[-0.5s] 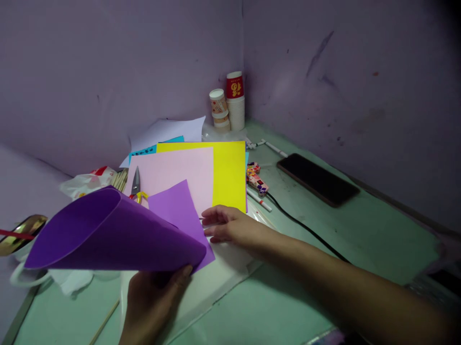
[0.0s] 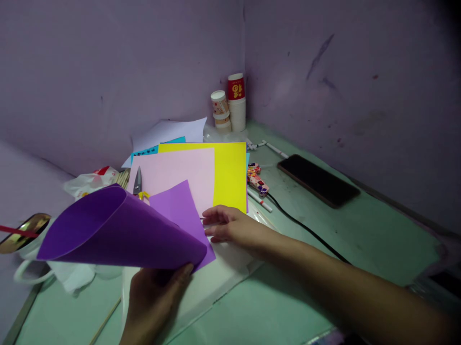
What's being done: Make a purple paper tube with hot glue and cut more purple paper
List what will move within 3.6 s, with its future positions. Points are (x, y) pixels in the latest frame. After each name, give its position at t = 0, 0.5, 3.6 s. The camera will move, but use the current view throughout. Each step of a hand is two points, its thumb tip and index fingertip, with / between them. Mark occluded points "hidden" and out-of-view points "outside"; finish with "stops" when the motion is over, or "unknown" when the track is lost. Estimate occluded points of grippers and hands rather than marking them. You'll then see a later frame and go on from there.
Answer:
right hand: (207, 236)/(202, 218) (207, 235)/(201, 220) (193, 249)/(188, 237)

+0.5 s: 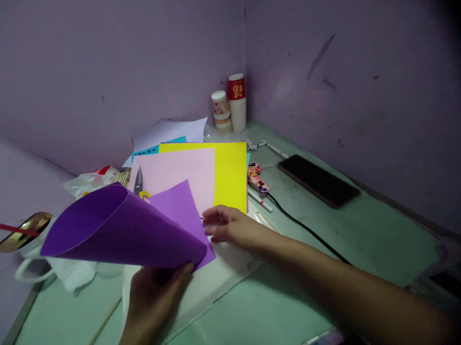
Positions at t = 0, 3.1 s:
right hand: (207, 235)/(202, 220) (193, 248)/(189, 236)

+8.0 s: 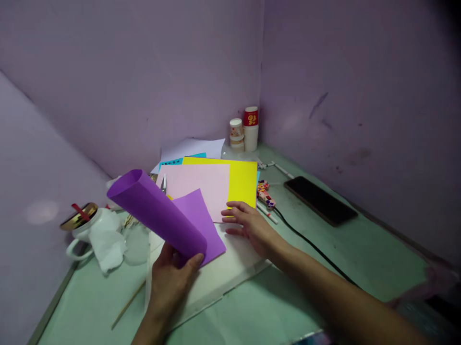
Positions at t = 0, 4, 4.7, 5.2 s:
purple paper tube: (158, 216) (181, 223) (154, 245) (154, 245)
white marker with teal tip: (283, 172) (283, 143) (265, 272) hidden
small white marker cap: hidden (275, 140) (242, 254) hidden
left hand: (200, 249)/(188, 235) (208, 255)/(202, 244) (174, 261)/(165, 246) unknown
right hand: (228, 208)/(226, 205) (274, 151)/(274, 149) (255, 270)/(248, 269) unknown

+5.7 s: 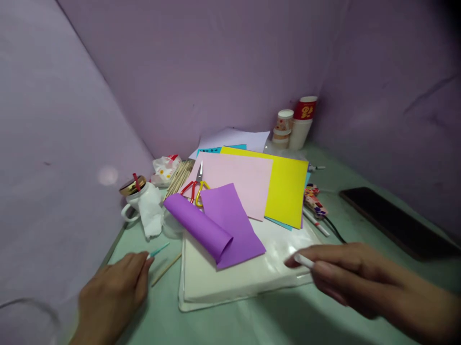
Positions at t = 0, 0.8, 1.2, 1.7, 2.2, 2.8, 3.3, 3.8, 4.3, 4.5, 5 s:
white marker with teal tip: hidden (265, 243) (274, 247) (270, 259) (261, 265) (254, 274) (259, 277) (255, 268) (257, 276) (262, 289) (260, 255)
small white marker cap: hidden (153, 273) hidden hidden hidden (235, 280) hidden hidden hidden (249, 288) (237, 251)
left hand: (145, 268)/(146, 270) (168, 257)/(174, 249) (179, 261)/(183, 251) (215, 277)/(226, 265) (222, 282)/(234, 270) (239, 282)/(244, 283) (242, 286)/(253, 278) (243, 256)/(232, 288) (240, 272)/(238, 295) (243, 289)/(248, 305) (239, 267)/(234, 243)

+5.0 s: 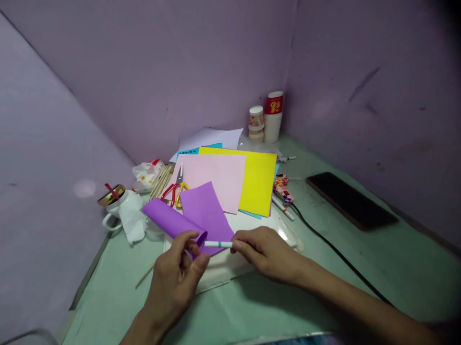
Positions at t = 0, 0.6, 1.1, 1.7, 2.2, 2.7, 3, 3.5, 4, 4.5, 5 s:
purple paper tube: (174, 221) (174, 221) (174, 221) (174, 221) (174, 221) (174, 221) (174, 221) (174, 221) (174, 221) (174, 226) (166, 210)
white marker with teal tip: (229, 244) (229, 265) (227, 271) hidden hidden (225, 276) (235, 248) (237, 234) (235, 240) (201, 219) (210, 222)
small white marker cap: (208, 243) (208, 265) hidden hidden hidden hidden (186, 251) (137, 240) (129, 250) stops
left hand: (206, 256)/(203, 236) (210, 271)/(224, 259) (217, 273)/(223, 276) (212, 282)/(225, 270) (222, 255)/(216, 277) (208, 271)/(207, 288) (185, 250)/(185, 257) (145, 238)/(141, 236) (157, 222)/(157, 229) (166, 218)/(162, 221) (188, 220)/(177, 214)
right hand: (234, 247)/(237, 259) (231, 266)/(222, 272) (232, 275)/(240, 289) (229, 278)/(236, 295) (236, 273)/(226, 275) (236, 274)/(234, 280) (232, 245)/(223, 249) (234, 235)/(221, 229) (232, 232)/(225, 214) (192, 212)/(197, 198) (200, 211)/(200, 200)

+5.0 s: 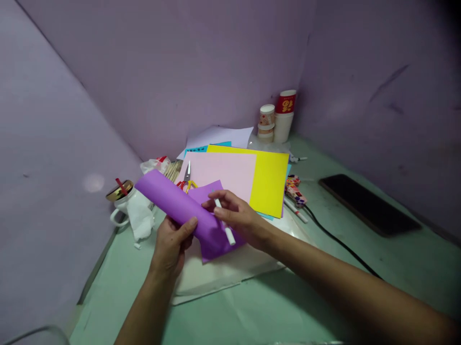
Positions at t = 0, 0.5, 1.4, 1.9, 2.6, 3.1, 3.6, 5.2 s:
purple paper tube: (179, 208) (206, 199) (208, 199) (207, 199) (219, 200) (260, 194) (266, 195) hidden
white marker with teal tip: (225, 221) (291, 211) (261, 228) (281, 213) (267, 191) hidden hidden hidden
left hand: (200, 218)/(187, 212) (233, 230)/(211, 215) (241, 235)/(232, 224) (240, 237)/(231, 229) (241, 234)/(230, 227) (239, 240)/(232, 223) (240, 240)/(234, 222) (239, 190)/(248, 173)
right hand: (216, 209)/(213, 199) (287, 190)/(272, 192) (255, 222)/(246, 213) (259, 217)/(257, 201) (253, 197)/(252, 204) unknown

